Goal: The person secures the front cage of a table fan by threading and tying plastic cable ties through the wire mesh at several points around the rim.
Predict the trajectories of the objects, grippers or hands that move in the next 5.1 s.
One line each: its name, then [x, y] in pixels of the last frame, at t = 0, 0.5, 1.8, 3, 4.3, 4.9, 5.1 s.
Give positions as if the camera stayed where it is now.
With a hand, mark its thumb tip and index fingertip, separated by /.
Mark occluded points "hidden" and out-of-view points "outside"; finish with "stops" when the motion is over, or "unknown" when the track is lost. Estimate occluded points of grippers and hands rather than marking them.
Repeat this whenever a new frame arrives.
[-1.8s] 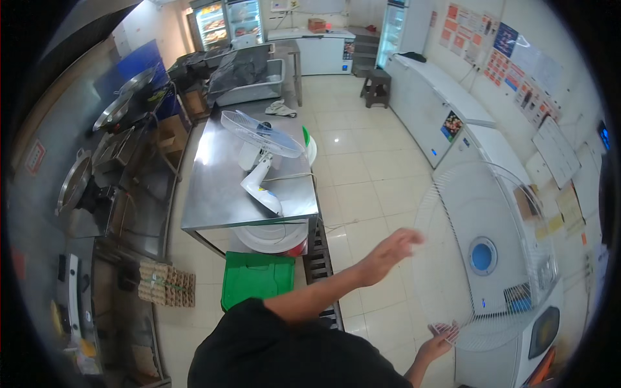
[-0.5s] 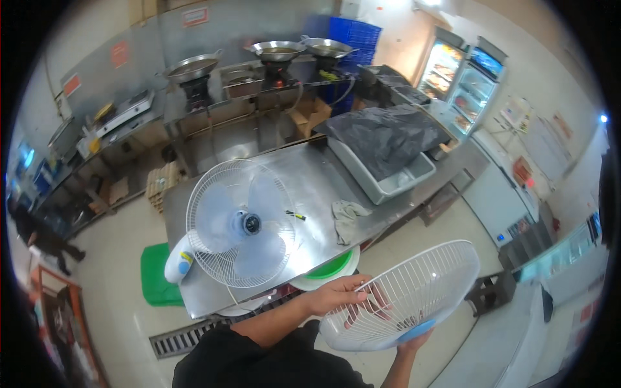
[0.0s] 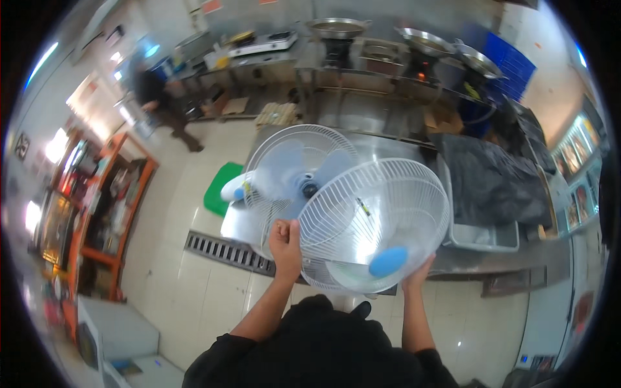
white wire front fan cage with blue center cap: [376, 233] [319, 192] [299, 166] [299, 161] stops
left hand: [298, 221]/[291, 233] [254, 207]/[254, 216] [237, 148]/[234, 156] [240, 139]/[238, 148] stops
right hand: [435, 253]/[424, 241] [378, 185]/[371, 184] [353, 187]/[350, 186] [349, 187]/[351, 189] stops

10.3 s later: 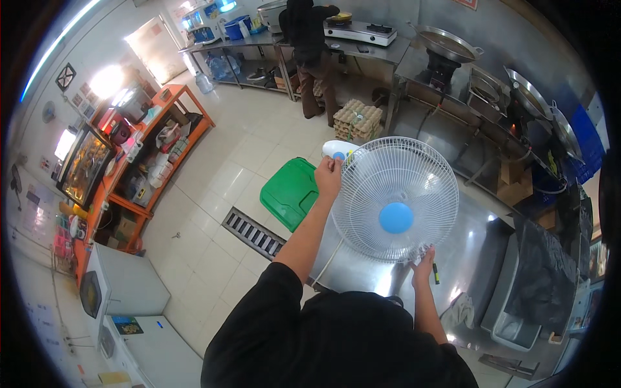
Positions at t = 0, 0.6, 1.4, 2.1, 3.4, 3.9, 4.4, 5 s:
white plastic cable tie: hidden hidden hidden hidden [402, 266] [403, 293] [404, 299] [412, 296]
left hand: [339, 154]/[333, 165] [338, 157]/[333, 167] [342, 157]/[336, 164] [334, 156]/[331, 166] [396, 269]/[407, 266] [400, 291]/[410, 284] [396, 301]/[396, 298] [399, 291]/[398, 289]
right hand: [432, 246]/[431, 244] [432, 246]/[431, 244] [436, 245]/[433, 243] [433, 250]/[430, 247] [398, 275]/[403, 261] [399, 292]/[400, 289] [416, 295]/[416, 295] [424, 300]/[425, 294]

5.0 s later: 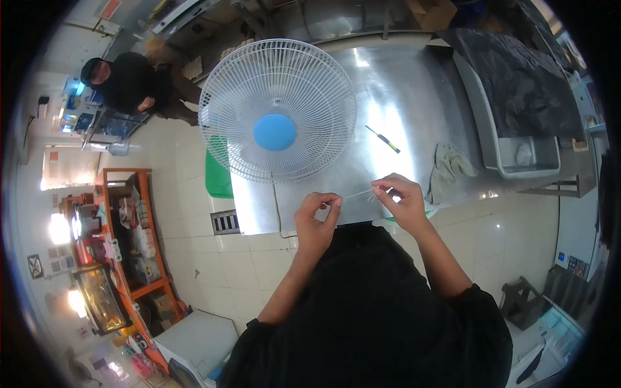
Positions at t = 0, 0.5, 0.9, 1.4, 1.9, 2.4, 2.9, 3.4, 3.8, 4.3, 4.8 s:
white plastic cable tie: [358, 194] [374, 209] [405, 207] [422, 189] [380, 130] [357, 115] [356, 114] hidden hidden hidden hidden
left hand: [339, 199]/[336, 197] [355, 210]/[353, 211] [385, 202]/[383, 202] [412, 199]/[409, 199] [358, 178]/[357, 177] [343, 182]/[334, 181] [284, 194]/[282, 192] [275, 192]/[275, 181] [274, 192]/[274, 181] [268, 193]/[269, 178] [263, 187]/[264, 175]
right hand: [377, 189]/[373, 182] [395, 204]/[394, 199] [422, 194]/[421, 192] [435, 178]/[434, 176] [389, 120]/[389, 120] [369, 105]/[368, 105] [364, 106]/[360, 109] [361, 113]/[358, 115] [363, 114]/[357, 114] [360, 113]/[355, 115] [356, 111]/[351, 111]

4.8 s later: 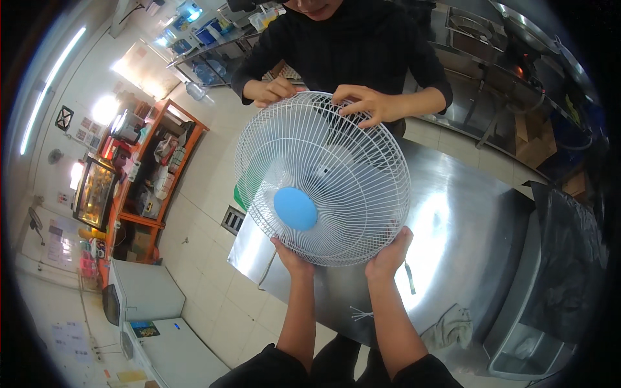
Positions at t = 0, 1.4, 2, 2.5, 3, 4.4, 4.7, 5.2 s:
white wire front fan cage with blue center cap: [318, 182] [302, 203] stops
white plastic cable tie: hidden [394, 228] [386, 233] [387, 231] [387, 230] [377, 230] stops
left hand: [273, 237]/[283, 224] [268, 263]/[266, 253] [370, 263]/[360, 254] [373, 262]/[362, 252] [373, 260]/[362, 251] [379, 260]/[364, 250] stops
right hand: [403, 228]/[399, 224] [413, 219]/[409, 221] [401, 226]/[397, 225] [403, 224]/[399, 223] [402, 225]/[398, 223] [389, 226]/[386, 231] [388, 227]/[384, 233] [385, 230]/[380, 236]

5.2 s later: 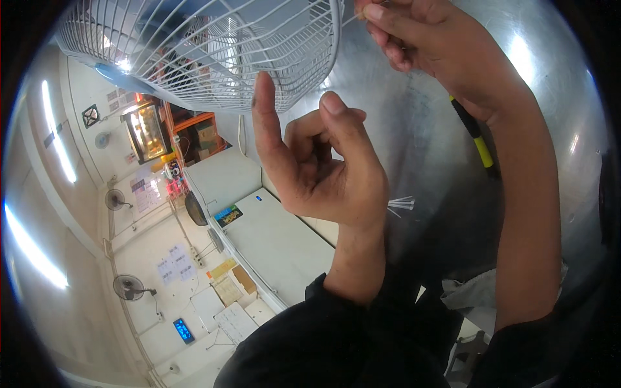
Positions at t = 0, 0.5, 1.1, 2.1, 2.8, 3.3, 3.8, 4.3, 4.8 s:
white plastic cable tie: [348, 20] [353, 19] [310, 62] [352, 37] [348, 38] [347, 35] [350, 38] [352, 46] [356, 38]
left hand: [328, 91]/[258, 77] [316, 86]/[249, 73] [310, 77]/[281, 71] [358, 62]/[349, 58] [348, 61]/[319, 59] [345, 66]/[317, 54] [346, 71]/[329, 58] [354, 73]/[338, 60] [369, 68]/[342, 48]
right hand: [363, 9]/[359, 26] [368, 8]/[363, 26] [354, 17]/[345, 31] [377, 37]/[364, 34] [374, 37]/[363, 37] [373, 42]/[363, 35] [379, 47]/[362, 33] [375, 52]/[368, 43] [382, 45]/[374, 40]

